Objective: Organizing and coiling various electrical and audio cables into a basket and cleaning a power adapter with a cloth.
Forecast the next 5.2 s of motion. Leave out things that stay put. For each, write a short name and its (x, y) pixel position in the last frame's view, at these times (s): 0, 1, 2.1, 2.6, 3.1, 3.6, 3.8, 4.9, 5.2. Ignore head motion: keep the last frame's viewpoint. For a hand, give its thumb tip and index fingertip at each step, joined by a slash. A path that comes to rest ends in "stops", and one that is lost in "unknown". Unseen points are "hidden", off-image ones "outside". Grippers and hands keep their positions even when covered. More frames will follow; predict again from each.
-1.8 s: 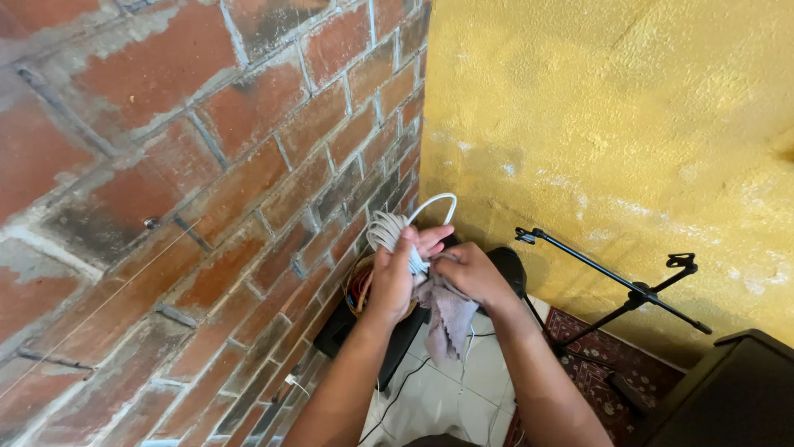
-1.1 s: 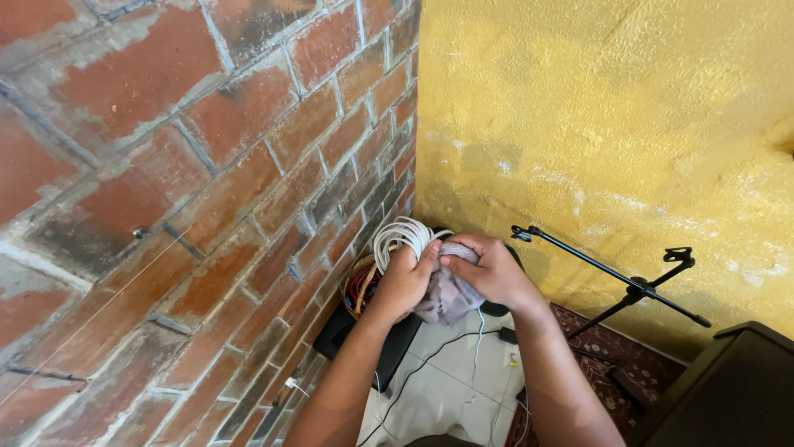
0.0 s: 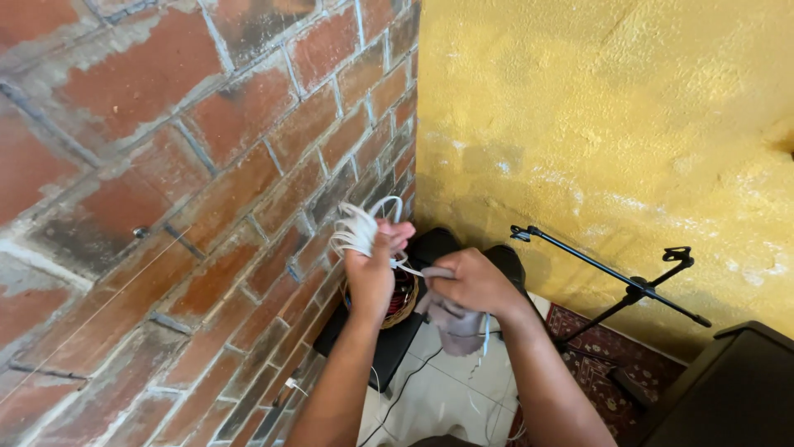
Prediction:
white extension cord: (363, 232) (354, 235) (389, 233) (351, 232) (389, 232) (401, 245) (399, 241) (410, 238) (405, 246)
grayish-pink cloth: (453, 313) (484, 257) (459, 270) (480, 252) (444, 301) (451, 283) (446, 280) (446, 287) (445, 270)
left hand: (380, 225)/(385, 224) (324, 217)/(337, 236) (424, 242)/(420, 244) (327, 216)/(338, 237) (416, 230)/(422, 246) (434, 253)/(433, 259) (434, 254)/(433, 255) (435, 238)/(434, 236) (434, 249)/(429, 262)
right hand: (434, 285)/(436, 288) (489, 223)/(490, 218) (458, 258)/(450, 243) (486, 223)/(485, 216) (429, 279)/(423, 271) (444, 268)/(436, 256) (446, 264)/(431, 255) (438, 266)/(438, 256) (451, 257)/(440, 243)

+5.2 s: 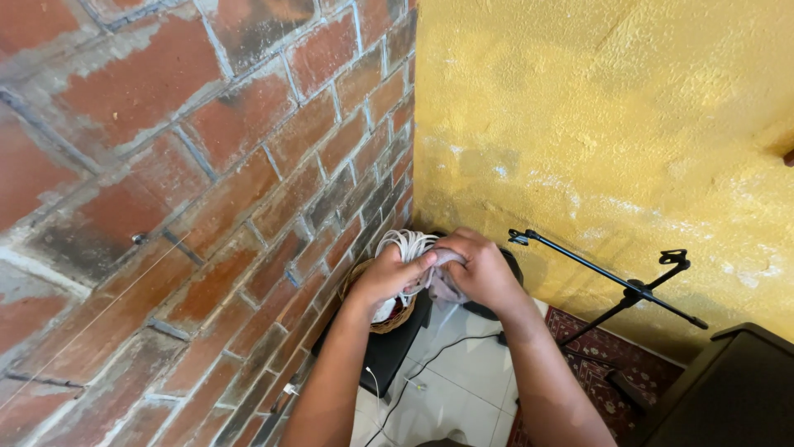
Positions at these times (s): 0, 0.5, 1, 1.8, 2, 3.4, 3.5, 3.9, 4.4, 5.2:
white extension cord: (403, 252) (406, 258) (375, 229) (422, 254) (420, 254) (400, 243) (408, 253) (398, 252) (377, 230) (400, 250)
grayish-pink cloth: (443, 276) (450, 265) (448, 310) (459, 291) (460, 280) (456, 292) (449, 281) (453, 263) (454, 300) (444, 267)
left hand: (432, 255)/(427, 268) (420, 252)/(408, 266) (391, 229)/(400, 234) (442, 261)/(445, 267) (440, 264)/(435, 271) (433, 255)/(437, 254) (432, 255)/(429, 266) (390, 238)/(392, 234) (397, 227)/(405, 227) (430, 264)/(427, 262)
right hand: (449, 263)/(438, 249) (462, 250)/(447, 235) (442, 277)/(436, 272) (456, 269)/(451, 256) (455, 268)/(449, 253) (446, 277)/(440, 266) (439, 268)/(436, 256) (476, 239)/(459, 226) (436, 275)/(430, 269) (450, 253)/(436, 238)

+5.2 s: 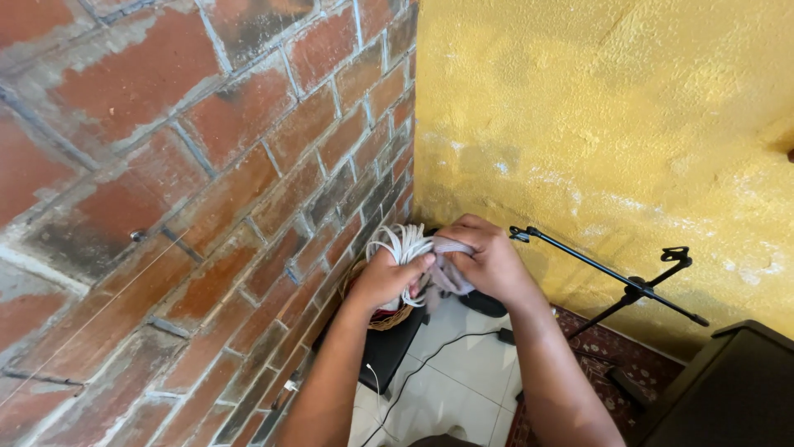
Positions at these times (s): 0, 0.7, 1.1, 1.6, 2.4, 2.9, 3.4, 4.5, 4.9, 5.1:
white extension cord: (402, 250) (371, 232) (392, 237) (372, 236) (387, 259) (375, 266) (386, 257) (386, 253) (411, 270) (409, 276)
grayish-pink cloth: (447, 267) (446, 290) (445, 308) (438, 309) (442, 276) (456, 275) (443, 263) (479, 255) (458, 256) (448, 259)
left hand: (433, 264)/(429, 261) (373, 217)/(380, 223) (398, 229)/(398, 232) (388, 229)/(394, 239) (425, 277)/(415, 280) (389, 253)/(386, 261) (399, 240)/(394, 251) (420, 257)/(413, 250) (430, 297)/(428, 287) (422, 294)/(421, 292)
right hand: (453, 253)/(439, 237) (439, 271)/(434, 264) (435, 291)/(425, 282) (433, 290)/(422, 280) (445, 275)/(431, 259) (465, 256)/(458, 240) (450, 249)/(444, 226) (474, 245)/(474, 225) (453, 252)/(455, 230) (443, 255)/(445, 234)

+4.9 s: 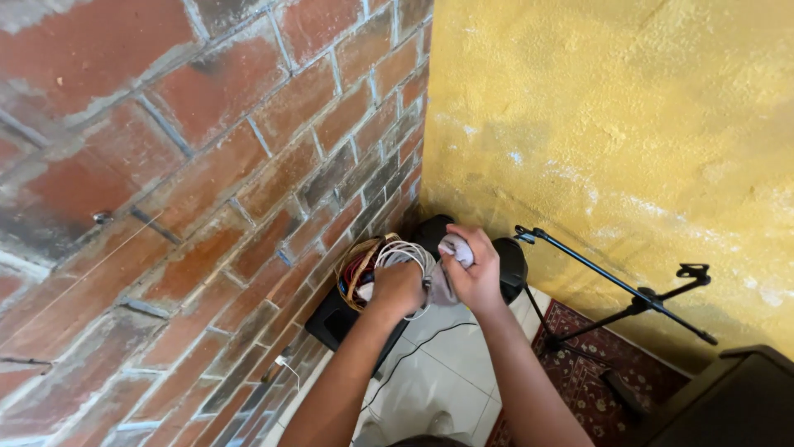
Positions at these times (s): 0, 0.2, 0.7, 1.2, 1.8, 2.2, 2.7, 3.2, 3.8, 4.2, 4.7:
white extension cord: (403, 264) (402, 267) (401, 301) (398, 284) (383, 275) (374, 271) stops
grayish-pink cloth: (450, 258) (441, 259) (429, 296) (419, 285) (414, 286) (422, 282) (453, 271) (417, 330) (349, 333) (353, 332) (323, 345)
left hand: (420, 295)/(419, 284) (413, 289)/(413, 286) (409, 310)/(408, 295) (395, 280)/(397, 272) (378, 273)/(358, 257) (397, 277)/(383, 260) (411, 273)/(411, 255) (375, 321)/(375, 300) (308, 342)/(302, 319) (296, 342)/(294, 321) (284, 353)/(284, 330)
right hand: (445, 253)/(449, 231) (436, 253)/(440, 231) (425, 288)/(429, 275) (415, 278)/(420, 269) (411, 279)/(414, 271) (419, 277)/(422, 267) (455, 268)/(466, 252) (420, 321)/(431, 302) (350, 321)/(351, 300) (353, 318)/(355, 299) (327, 337)/(332, 317)

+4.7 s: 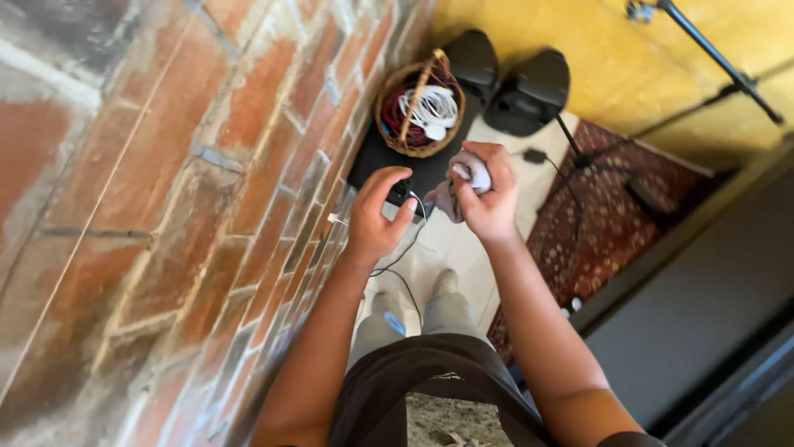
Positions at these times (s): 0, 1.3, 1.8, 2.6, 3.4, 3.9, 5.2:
grayish-pink cloth: (459, 183) (525, 245) (509, 239) (456, 292) (459, 291) (458, 292) (462, 269)
left hand: (413, 200)/(407, 174) (461, 230)/(460, 222) (455, 232)/(456, 211) (440, 275)/(442, 267) (452, 279)/(453, 274) (455, 278)/(458, 273) (454, 256)/(457, 247)
right hand: (459, 174)/(467, 149) (537, 234)/(550, 218) (522, 226)/(533, 215) (465, 285)/(476, 279) (461, 288)/(471, 283) (460, 289)/(471, 281) (468, 265)/(479, 258)

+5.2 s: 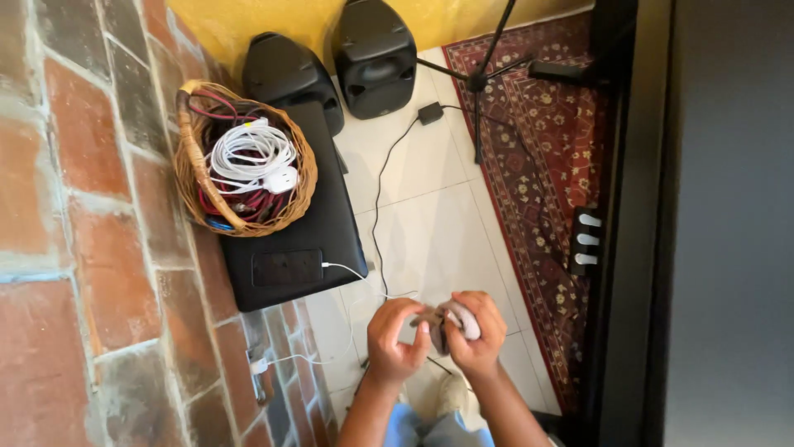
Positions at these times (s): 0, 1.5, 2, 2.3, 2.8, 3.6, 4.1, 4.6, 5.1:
grayish-pink cloth: (450, 323) (428, 292) (404, 302) (390, 319) (368, 326) (321, 248) (320, 253) (323, 262) (323, 262)
left hand: (426, 318)/(420, 305) (401, 283)/(396, 277) (382, 300)/(375, 296) (369, 309)/(364, 307) (342, 328)/(329, 321) (322, 319)/(305, 313) (323, 296)/(303, 288) (328, 310)/(301, 299) (323, 348)/(298, 341)
right hand: (453, 310)/(458, 291) (430, 283)/(432, 273) (405, 293)/(403, 283) (391, 311)/(385, 301) (368, 320)/(360, 309) (311, 247)/(319, 229) (315, 262)/(320, 239) (323, 293)/(326, 277) (335, 336)/(330, 331)

